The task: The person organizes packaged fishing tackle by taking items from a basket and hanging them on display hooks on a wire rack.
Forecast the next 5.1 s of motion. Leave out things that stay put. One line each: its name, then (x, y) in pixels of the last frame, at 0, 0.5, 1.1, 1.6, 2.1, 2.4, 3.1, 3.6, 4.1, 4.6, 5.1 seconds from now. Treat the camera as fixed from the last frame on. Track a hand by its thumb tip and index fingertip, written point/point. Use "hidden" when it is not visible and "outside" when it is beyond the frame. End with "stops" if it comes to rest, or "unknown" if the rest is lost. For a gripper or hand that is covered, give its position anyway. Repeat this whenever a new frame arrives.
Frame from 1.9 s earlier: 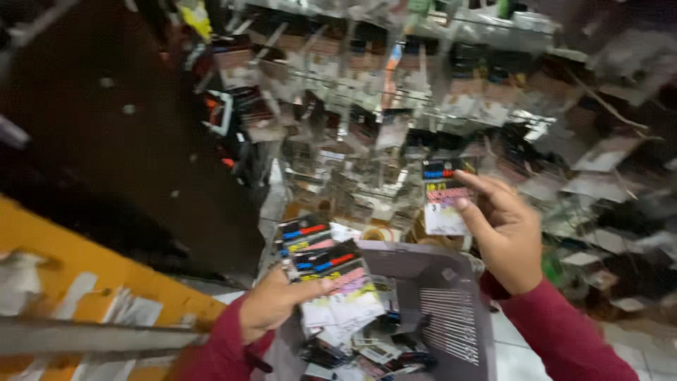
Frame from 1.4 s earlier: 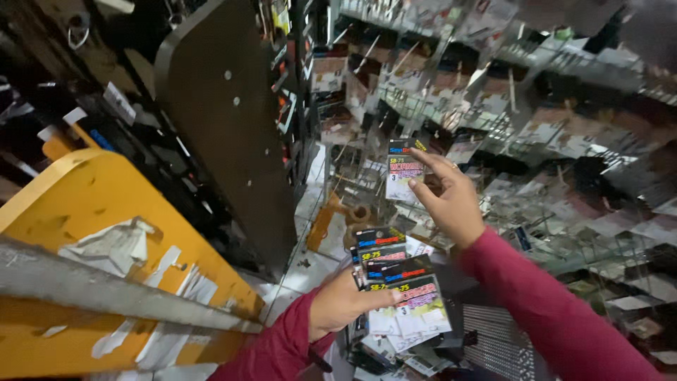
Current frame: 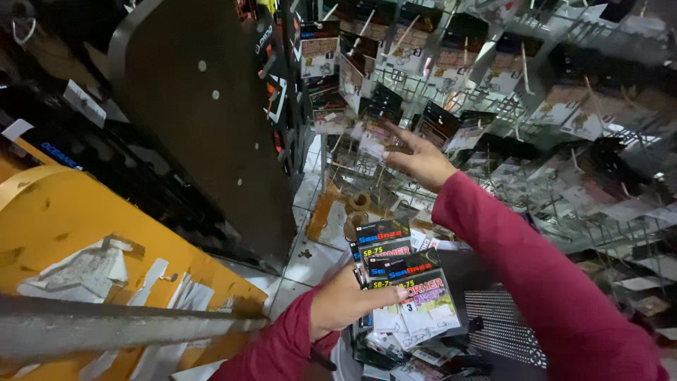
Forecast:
stack of fish hook packets: (404, 284) (388, 267) (385, 265) (385, 265) (390, 259) (391, 265) (400, 254) (384, 242) (395, 259) stops
Wormer hook packet: (422, 298) (418, 276) (434, 218) (375, 131) (379, 121) (379, 121) hidden hidden hidden hidden hidden
Wormer hook packet: hidden hidden (402, 286) (401, 285) (407, 276) (409, 287) (417, 277) (423, 260) (384, 159) (375, 134) (382, 123)
left hand: (406, 298)/(411, 261) (397, 278)/(397, 257) (398, 273)/(401, 254) (397, 275)/(407, 260) (399, 268)/(412, 254) (401, 279)/(409, 248) (409, 262)/(413, 246) (400, 266)/(406, 257) (392, 272)/(398, 254) (392, 270)/(398, 248) (394, 272)/(400, 249)
right hand: (388, 161)/(384, 126) (428, 204)/(410, 202) (435, 210)/(440, 179) (388, 146)/(381, 118) (390, 161)/(384, 136) (399, 201)/(396, 193) (412, 272)/(434, 218) (424, 251)/(431, 231) (398, 161)/(393, 146) (385, 158)/(382, 123) (409, 184)/(398, 177)

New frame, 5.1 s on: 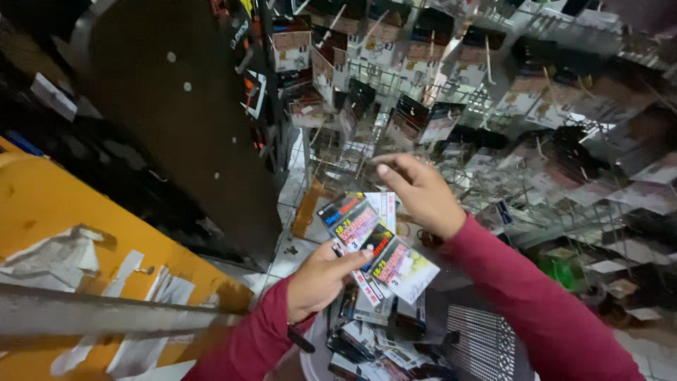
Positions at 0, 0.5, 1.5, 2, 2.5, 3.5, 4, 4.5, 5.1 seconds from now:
Wormer hook packet: (400, 265) (398, 271) (349, 127) (347, 138) (342, 134) (342, 125) (350, 127) (356, 115) hidden
right hand: (382, 173)/(373, 168) (394, 273)/(398, 224) (364, 141)/(357, 122) (365, 154)/(351, 127) (361, 158)/(358, 129) (361, 153)/(357, 120) (359, 160)/(362, 118) (392, 183)/(389, 170) (375, 272)/(395, 217)

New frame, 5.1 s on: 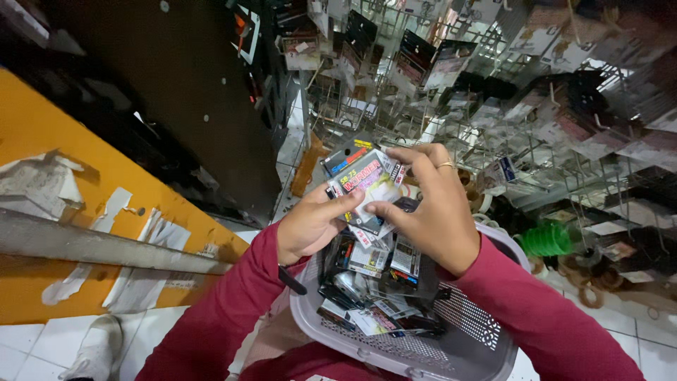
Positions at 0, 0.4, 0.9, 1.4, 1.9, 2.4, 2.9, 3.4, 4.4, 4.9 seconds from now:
stack of fish hook packets: (365, 185) (371, 182) (353, 186) (351, 188) (356, 187) (355, 195) (359, 196) (365, 208) (361, 216) (361, 214)
Chinu Ring hook packet: hidden hidden (371, 180) (370, 177) (377, 177) (382, 170) (421, 133) (340, 98) outside outside
left hand: (366, 194)/(377, 181) (351, 191)/(367, 187) (334, 176)/(370, 176) (303, 161)/(376, 169) (361, 208)/(374, 217) (351, 187)/(377, 189) (359, 198)/(376, 196) (362, 218)/(374, 214) (357, 226)/(390, 191) (355, 225)/(387, 208)
right hand: (367, 213)/(390, 158) (410, 177)/(420, 161) (374, 222)/(370, 211) (366, 225)/(377, 187) (365, 226)/(375, 182) (391, 194)/(403, 174) (441, 140)/(451, 124) (366, 116)/(354, 96) (288, 9)/outside (325, 109)/(314, 85)

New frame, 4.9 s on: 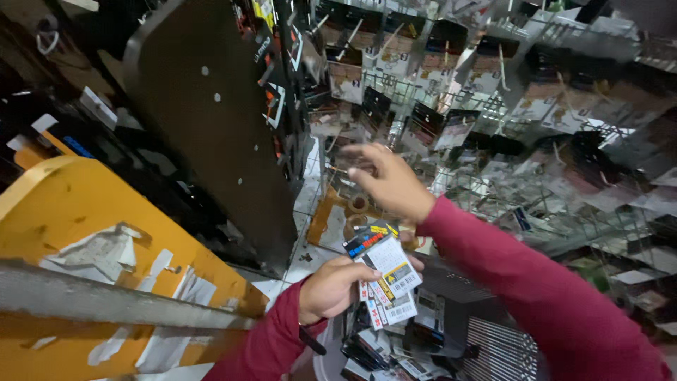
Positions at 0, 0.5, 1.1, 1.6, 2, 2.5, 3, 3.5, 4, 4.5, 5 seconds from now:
stack of fish hook packets: (385, 271) (376, 243) (398, 241) (386, 245) (375, 259) (379, 261) (393, 252) (390, 262) (390, 250) (380, 234) (385, 232)
Chinu Ring hook packet: hidden hidden hidden (395, 255) (383, 274) (387, 271) (390, 267) (393, 264) (398, 252) (411, 241) (462, 189)
Chinu Ring size 9 hook packet: hidden hidden hidden hidden hidden hidden hidden hidden hidden (380, 242) (394, 234)
left hand: (380, 282)/(409, 264) (376, 253)/(389, 245) (377, 259)/(391, 218) (379, 264)/(391, 233) (388, 251)/(408, 230) (400, 288)/(413, 277) (395, 287)/(411, 264) (395, 269)/(411, 263) (377, 247)/(406, 246) (398, 255)/(407, 245) (398, 254)/(412, 231)
right hand: (350, 175)/(339, 154) (372, 304)/(388, 239) (406, 267)/(397, 247) (405, 253)/(394, 238) (386, 290)/(405, 238) (372, 323)/(381, 260) (389, 284)/(395, 232) (383, 335)/(409, 221) (397, 291)/(414, 213) (419, 244)/(422, 216) (485, 182)/(488, 169)

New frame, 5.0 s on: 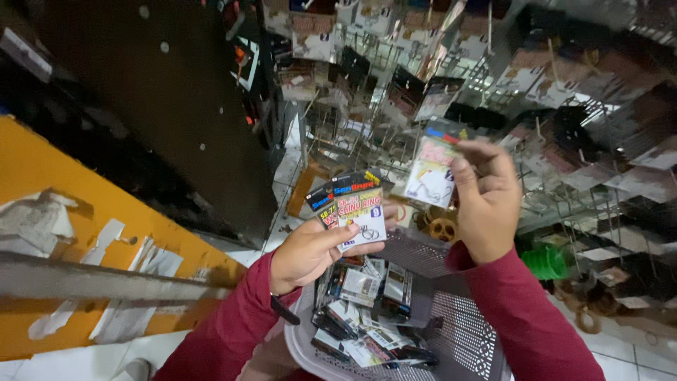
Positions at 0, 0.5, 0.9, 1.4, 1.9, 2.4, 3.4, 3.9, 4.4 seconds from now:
stack of fish hook packets: (352, 210) (357, 214) (357, 216) (350, 222) (348, 223) (343, 214) (360, 216) (356, 210) (345, 219)
Chinu Ring hook packet: (436, 166) (406, 156) (355, 142) (301, 59) (309, 56) (303, 40) stops
Wormer hook packet: (325, 208) (331, 206) (331, 208) (322, 213) (321, 213) (316, 208) (338, 216) (335, 214) (326, 213)
left hand: (363, 233)/(381, 209) (363, 235)/(385, 215) (363, 235)/(386, 221) (355, 243)/(381, 217) (356, 243)/(383, 220) (352, 234)/(374, 213) (353, 230)/(373, 209) (352, 231)/(370, 210) (352, 240)/(364, 212)
right hand: (459, 159)/(463, 145) (418, 176)/(424, 145) (376, 162)/(364, 140) (323, 90)/(304, 49) (327, 90)/(318, 45) (361, 140)/(358, 122) (390, 208)/(401, 206) (397, 205)/(403, 204) (385, 228)/(387, 209)

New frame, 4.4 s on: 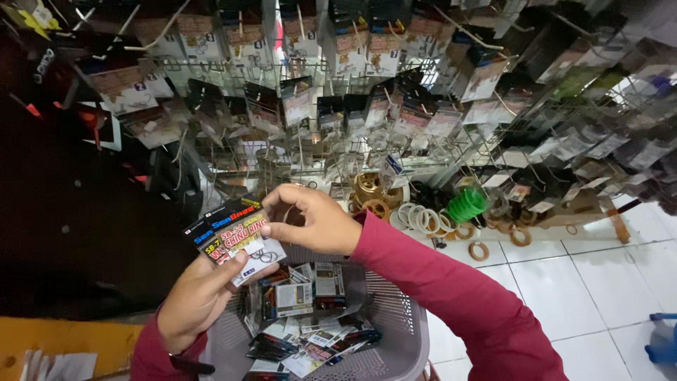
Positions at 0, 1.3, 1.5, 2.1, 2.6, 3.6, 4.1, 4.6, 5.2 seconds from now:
Chinu Ring size 9 hook packet: (250, 240) (491, 86) (481, 77) (481, 77) hidden hidden hidden hidden hidden
Wormer hook packet: (212, 243) (228, 243) (229, 244) (238, 246) (246, 243) (273, 181) (212, 150) (194, 132) (206, 131)
left hand: (244, 259)/(256, 227) (236, 252)/(254, 229) (231, 249)/(255, 229) (244, 243)/(266, 233) (222, 243)/(266, 224) (242, 273)/(270, 255) (248, 276)/(272, 256) (247, 273)/(269, 254) (243, 263)/(268, 245)
right hand: (264, 236)/(266, 216) (508, 93)/(516, 66) (497, 111)/(507, 83) (286, 264)/(276, 234) (282, 254)/(282, 244) (306, 209)/(295, 177) (246, 177)/(230, 149) (217, 163)/(210, 138) (227, 161)/(218, 131)

